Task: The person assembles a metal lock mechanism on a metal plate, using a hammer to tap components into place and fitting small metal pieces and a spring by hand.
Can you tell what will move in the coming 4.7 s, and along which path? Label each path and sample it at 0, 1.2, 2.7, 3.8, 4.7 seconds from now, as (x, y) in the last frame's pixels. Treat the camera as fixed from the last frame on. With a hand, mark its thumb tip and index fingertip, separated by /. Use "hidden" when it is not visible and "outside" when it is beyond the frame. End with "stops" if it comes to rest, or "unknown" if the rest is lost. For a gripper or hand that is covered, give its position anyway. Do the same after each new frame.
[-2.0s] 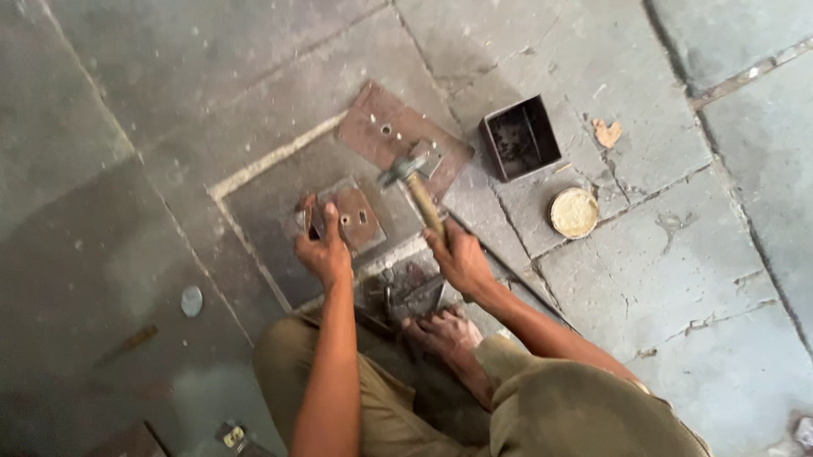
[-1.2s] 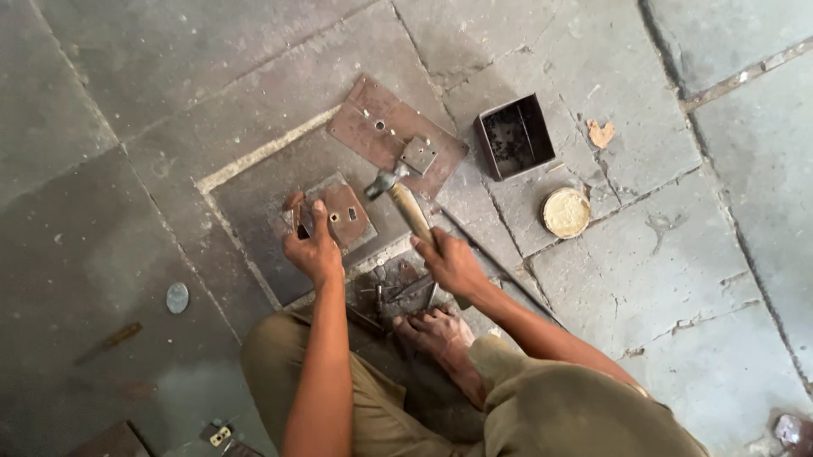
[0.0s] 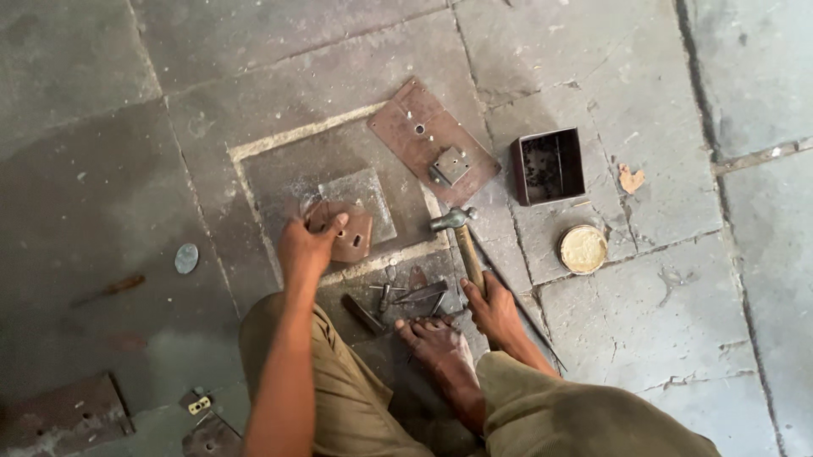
wooden-handled ball-peen hammer: (467, 250) (461, 224) (528, 213) (460, 204) (435, 218)
small slotted metal latch plate with bent tab: (340, 231) (358, 211) (365, 210) stops
left hand: (347, 220)/(317, 227) (356, 207)/(330, 222) (360, 207)/(331, 203) (360, 214)/(334, 227) (359, 216)/(328, 221)
right hand: (465, 280)/(475, 293) (467, 267)/(479, 274) (481, 253)/(488, 254) (445, 242)/(457, 242) (446, 245)/(458, 245)

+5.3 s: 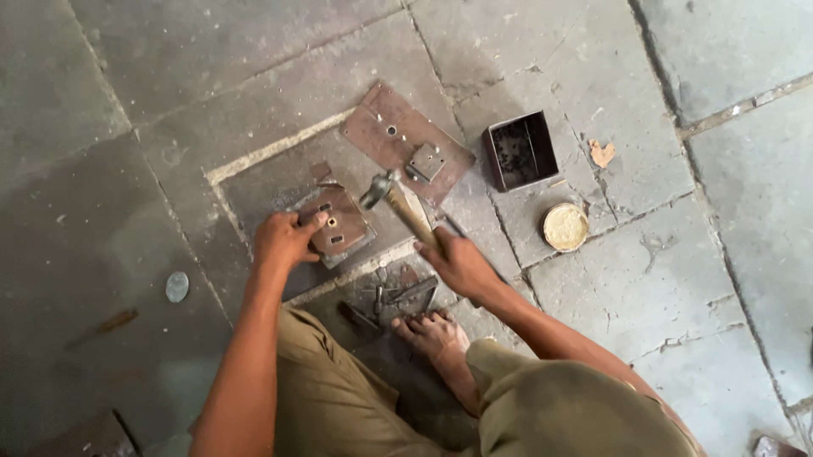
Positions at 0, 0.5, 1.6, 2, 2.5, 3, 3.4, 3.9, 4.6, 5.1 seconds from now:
wooden-handled ball-peen hammer: (406, 213) (415, 225) (399, 211) (359, 201) (321, 218) (328, 238) (340, 230) (354, 226) (345, 246) (409, 242)
small slotted metal latch plate with bent tab: (333, 220) (340, 217) (338, 221) (291, 237) (294, 230) (292, 226) (296, 231) (292, 221) (282, 224) (303, 233)
left hand: (330, 213)/(302, 226) (332, 211)/(312, 224) (329, 219)/(308, 235) (282, 242)/(284, 243) (293, 234)/(280, 229) (292, 230)/(279, 229) (295, 232)/(279, 226) (296, 230)/(299, 235) (288, 230)/(289, 229) (292, 229)/(282, 210)
right hand: (417, 243)/(432, 245) (430, 249)/(441, 248) (404, 241)/(421, 243) (387, 244)/(377, 194) (352, 252)/(331, 219) (357, 261)/(335, 237) (372, 263)/(348, 231) (384, 261)/(365, 222) (381, 272)/(360, 246) (428, 281)/(417, 247)

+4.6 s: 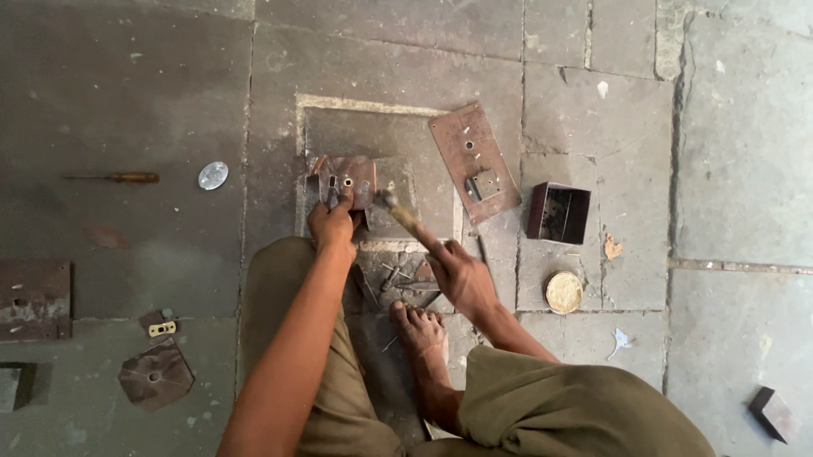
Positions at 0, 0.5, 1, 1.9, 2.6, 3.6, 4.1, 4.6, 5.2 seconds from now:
wooden-handled ball-peen hammer: (410, 223) (474, 242) (426, 187) (461, 326) stops
small slotted metal latch plate with bent tab: (346, 182) (358, 198) (364, 207) (388, 214) (408, 213) (467, 259) (463, 258) stops
large rectangular rusty plate with lock box: (475, 163) (475, 163) (475, 163) (475, 163) (484, 227) (469, 238) (463, 235) stops
left hand: (351, 189)/(346, 189) (354, 190)/(348, 170) (370, 199)/(362, 189) (380, 226)/(368, 207) (390, 221)/(386, 209) (450, 252)/(431, 248) (450, 261)/(441, 255) (445, 251)/(434, 244) (444, 251)/(429, 254)
right hand: (431, 259)/(428, 229) (475, 281)/(485, 248) (439, 228)/(439, 194) (489, 245)/(505, 238) (484, 218)/(489, 187) (489, 262)/(496, 261) (480, 252)/(497, 264) (485, 221)/(479, 203) (490, 241)/(493, 212)

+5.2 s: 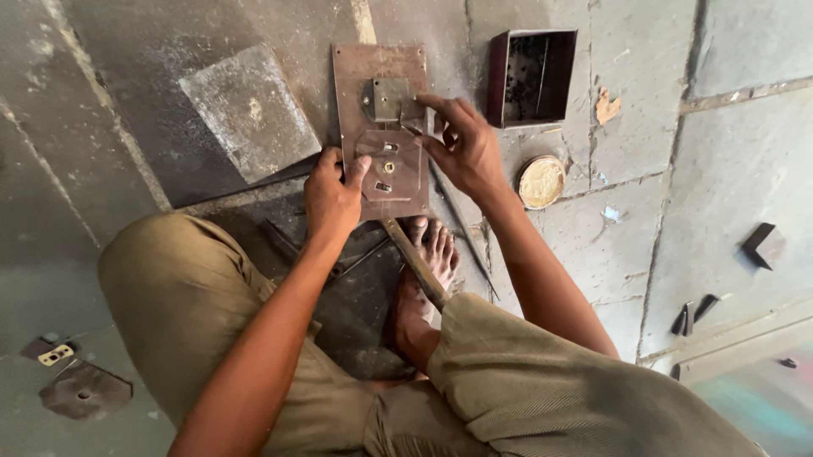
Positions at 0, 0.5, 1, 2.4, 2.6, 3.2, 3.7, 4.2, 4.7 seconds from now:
small slotted metal latch plate with bent tab: (390, 164) (387, 163) (386, 157) (369, 165) (370, 165) (390, 185) (409, 188) (402, 169) (396, 161)
left hand: (367, 161)/(350, 165) (368, 154)/(345, 155) (361, 155)/(344, 155) (370, 181)/(339, 160) (361, 169)/(343, 172) (389, 188)/(377, 184) (401, 191)/(393, 182) (376, 173)/(351, 173) (369, 152)/(346, 154)
right hand: (424, 142)/(421, 97) (418, 137)/(418, 90) (423, 139)/(436, 84) (390, 129)/(374, 92) (399, 133)/(398, 91) (427, 159)/(441, 119) (454, 131)/(431, 160) (429, 158)/(435, 135) (416, 158)/(443, 121)

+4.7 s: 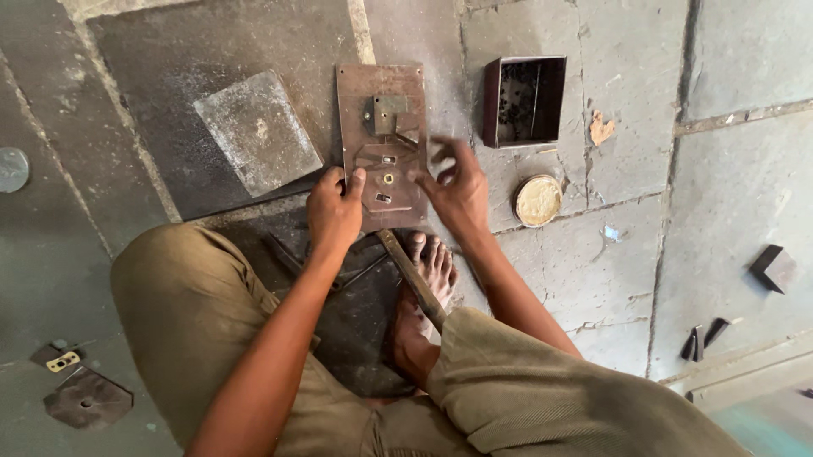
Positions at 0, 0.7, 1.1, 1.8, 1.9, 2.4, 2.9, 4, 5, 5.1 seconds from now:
wooden-handled ball-peen hammer: (401, 261) (401, 261) (401, 261) (401, 261) (401, 261) (424, 258) (407, 245) stops
large rectangular rusty plate with lock box: (384, 147) (383, 143) (383, 143) (393, 143) (400, 143) (421, 148) (414, 157) (406, 152) (396, 150) (394, 144)
small flat metal link with holes: hidden hidden hidden hidden hidden hidden hidden (376, 231) (397, 178) (394, 174)
left hand: (363, 167)/(342, 169) (353, 186)/(350, 184) (345, 177)/(350, 183) (319, 213)/(318, 202) (329, 220)/(318, 194) (391, 251)/(370, 228) (383, 246)/(358, 237) (372, 219)/(362, 216) (394, 177)/(383, 168) (387, 177)/(355, 161)
right hand: (407, 173)/(433, 139) (410, 148)/(409, 103) (408, 145)/(405, 101) (445, 198)/(452, 197) (443, 210)/(445, 207) (479, 203)/(473, 198) (458, 223)/(452, 216) (405, 245)/(405, 211) (409, 173)/(413, 165) (407, 175)/(410, 167)

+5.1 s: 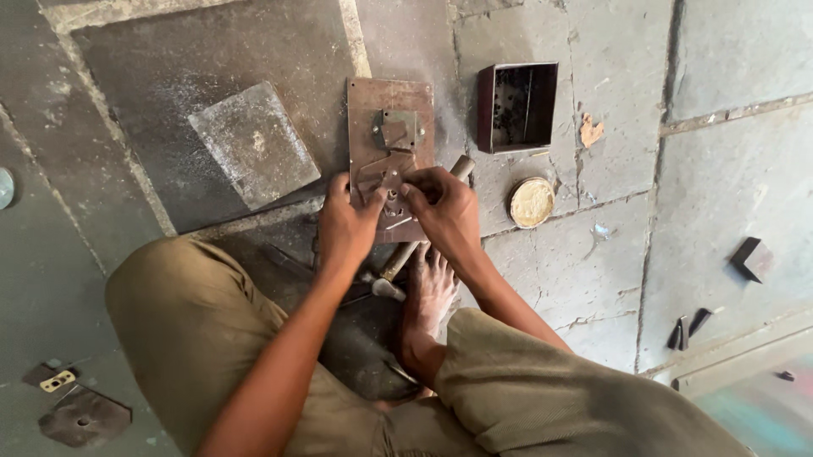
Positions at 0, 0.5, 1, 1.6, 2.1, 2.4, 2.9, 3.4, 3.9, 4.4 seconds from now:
left hand: (385, 191)/(353, 176) (393, 206)/(382, 193) (385, 192)/(379, 181) (380, 190)/(372, 187) (396, 200)/(392, 191) (400, 211)/(386, 186) stops
right hand: (406, 190)/(409, 182) (403, 196)/(405, 181) (409, 212)/(409, 213) (408, 215)/(415, 212) (420, 202)/(426, 176) (419, 184)/(425, 152) (426, 171)/(428, 135) (421, 167)/(417, 130) (412, 171)/(410, 138) (427, 186)/(433, 142)

